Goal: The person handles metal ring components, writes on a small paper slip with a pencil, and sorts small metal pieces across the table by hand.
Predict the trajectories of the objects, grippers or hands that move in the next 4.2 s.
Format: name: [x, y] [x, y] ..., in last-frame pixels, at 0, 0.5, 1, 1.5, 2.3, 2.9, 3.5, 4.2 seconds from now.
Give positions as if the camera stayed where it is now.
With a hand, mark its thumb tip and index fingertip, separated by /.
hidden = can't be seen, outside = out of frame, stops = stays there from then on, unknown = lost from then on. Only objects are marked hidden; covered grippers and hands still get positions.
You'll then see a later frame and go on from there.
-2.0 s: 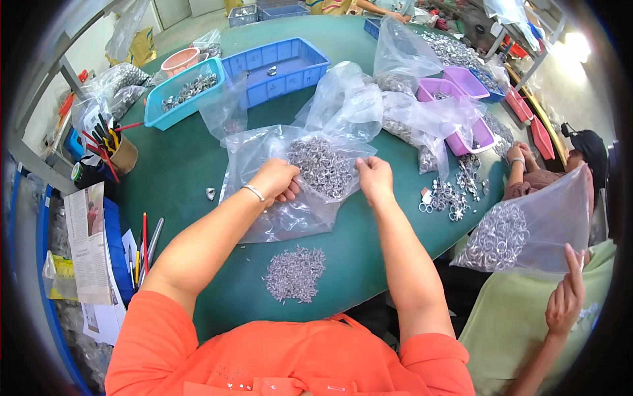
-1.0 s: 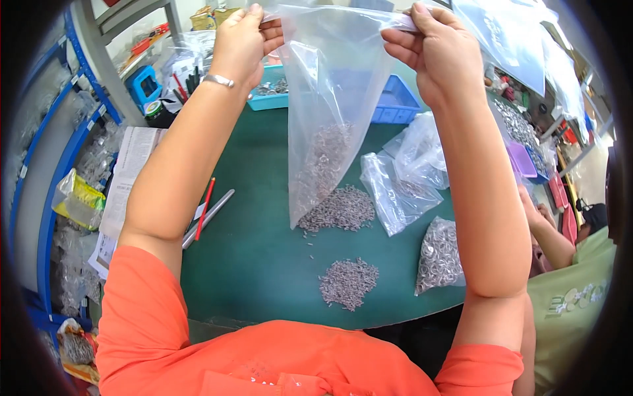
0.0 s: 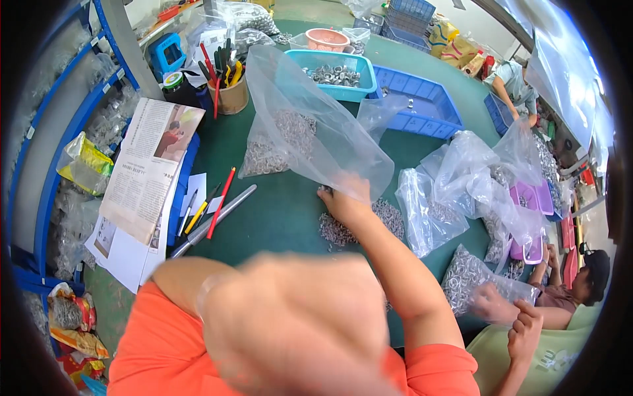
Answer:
large clear bag of small metal parts: [302, 129] [302, 129] [302, 129] [291, 143] [298, 150] [305, 148] stops
clear bag of silver rings: [473, 283] [473, 283] [473, 283] [473, 283] [473, 283] [482, 292] [459, 282] [455, 282]
left hand: outside/[332, 391] outside outside [269, 153]/[254, 136] [242, 148]/[234, 135] [296, 203]/[288, 185] [404, 286]/[411, 278] [400, 285]/[403, 280]
right hand: [324, 191]/[330, 182] [408, 82]/[401, 79] [412, 169]/[406, 155] [311, 178]/[302, 170] [312, 140]/[310, 128] [515, 300]/[539, 298] [475, 291]/[480, 288] [468, 289]/[474, 289]

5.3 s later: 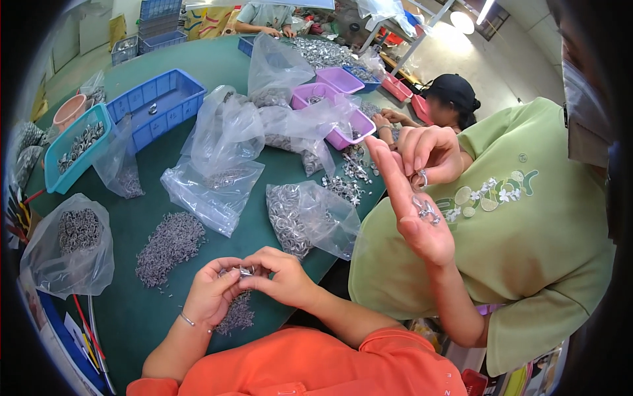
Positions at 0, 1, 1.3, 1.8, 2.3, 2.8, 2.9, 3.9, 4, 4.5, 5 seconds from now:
left hand: [235, 271]/[238, 262] [239, 271]/[241, 261] [239, 272]/[241, 262] [235, 268]/[239, 264] [237, 274]/[247, 272] [237, 273]/[248, 268] [239, 274]/[249, 268] [244, 271]/[252, 268] [246, 272]/[252, 269] [247, 276]/[249, 270] [237, 279]/[239, 272]
right hand: [246, 279]/[243, 264] [266, 266]/[261, 260] [265, 265]/[261, 260] [264, 266]/[259, 259] [255, 272]/[251, 265] [257, 270]/[255, 263] [258, 269]/[257, 262] [263, 273]/[259, 265] [262, 275]/[259, 264] [258, 280]/[254, 265] [247, 293]/[244, 272]

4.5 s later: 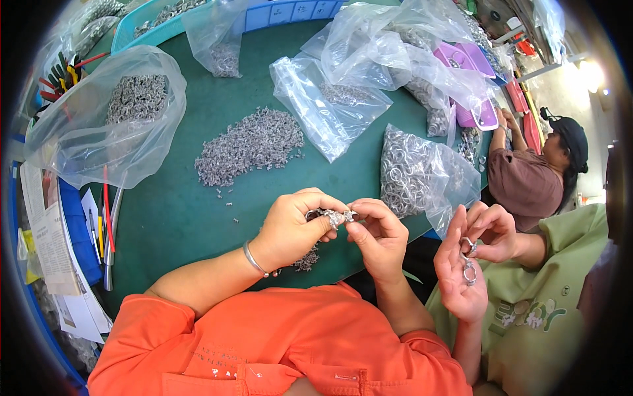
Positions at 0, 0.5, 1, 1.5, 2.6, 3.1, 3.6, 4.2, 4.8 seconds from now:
handful of silver rings: [336, 217] [335, 219] [340, 225] [342, 221] [330, 212] [343, 210] [349, 211] [346, 209] [353, 218]
left hand: [340, 217]/[345, 211] [324, 215]/[332, 208] [330, 215]/[330, 209] [339, 216]/[342, 207] [323, 211]/[340, 181] [335, 207]/[343, 186] [333, 203]/[337, 198] [334, 203]/[337, 200] [337, 207]/[337, 206]
right hand: [348, 226]/[353, 208] [330, 236]/[339, 211] [334, 238]/[344, 206] [340, 231]/[346, 212] [351, 222]/[351, 207] [337, 220]/[349, 208] [351, 218]/[361, 201] stops

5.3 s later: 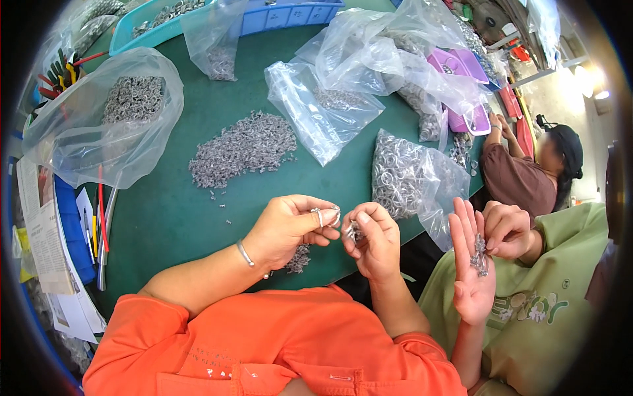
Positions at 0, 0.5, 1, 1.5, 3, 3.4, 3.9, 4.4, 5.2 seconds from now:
handful of silver rings: [348, 228] [354, 230] [349, 225] [356, 226] [389, 223] [440, 234] hidden hidden hidden
left hand: [331, 209]/[335, 209] [331, 211]/[336, 222] [328, 211]/[319, 208] [327, 217]/[327, 211] [290, 173]/[304, 191] [288, 172]/[302, 191] [294, 173]/[307, 193] [293, 174]/[304, 193] [289, 174]/[301, 193]
right hand: [355, 216]/[350, 207] [357, 215]/[347, 211] [330, 225]/[337, 219] [341, 220]/[342, 214] [411, 213]/[392, 187] [468, 213]/[464, 197] [429, 204]/[423, 196] [414, 169]/[415, 152] [436, 185]/[437, 175]

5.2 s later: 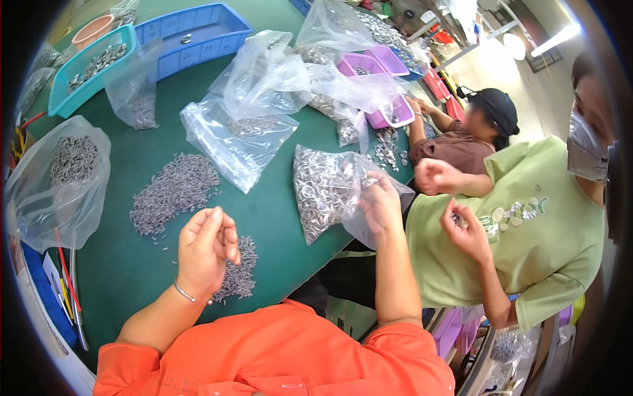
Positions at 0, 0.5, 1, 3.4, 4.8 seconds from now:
few silver rings: [369, 183] [383, 210] [385, 220] [291, 251] [288, 253]
left hand: [214, 207]/[228, 222] [221, 210]/[233, 227] [219, 210]/[231, 226] [267, 248]/[273, 246] [265, 258]/[268, 250]
right hand: [365, 184]/[365, 174] [395, 212]/[384, 192] [384, 225]/[395, 190] [311, 255]/[306, 250] [321, 247]/[308, 233]

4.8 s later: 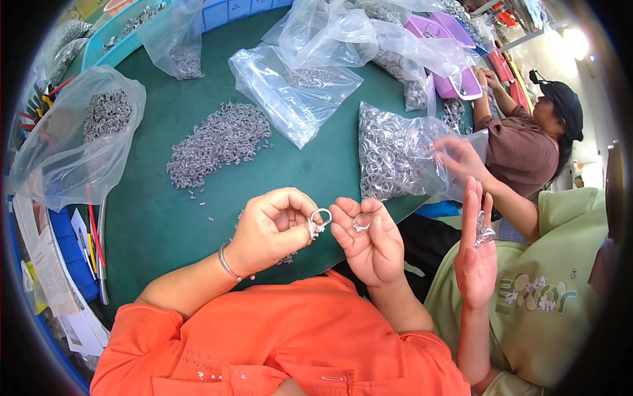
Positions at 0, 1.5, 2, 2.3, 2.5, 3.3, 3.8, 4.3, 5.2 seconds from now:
few silver rings: [338, 222] [374, 216] [384, 217] [422, 215] [460, 222] hidden hidden hidden hidden
left hand: [311, 225]/[316, 216] [361, 222]/[380, 207] [397, 263]/[414, 257] outside outside unknown
right hand: [375, 219]/[364, 201] [390, 203]/[391, 187] [401, 200]/[387, 188] [420, 204]/[422, 194] [458, 206]/[464, 196] [416, 164]/[412, 159] [402, 146]/[400, 136] [417, 156]/[420, 148] [467, 193]/[472, 180]

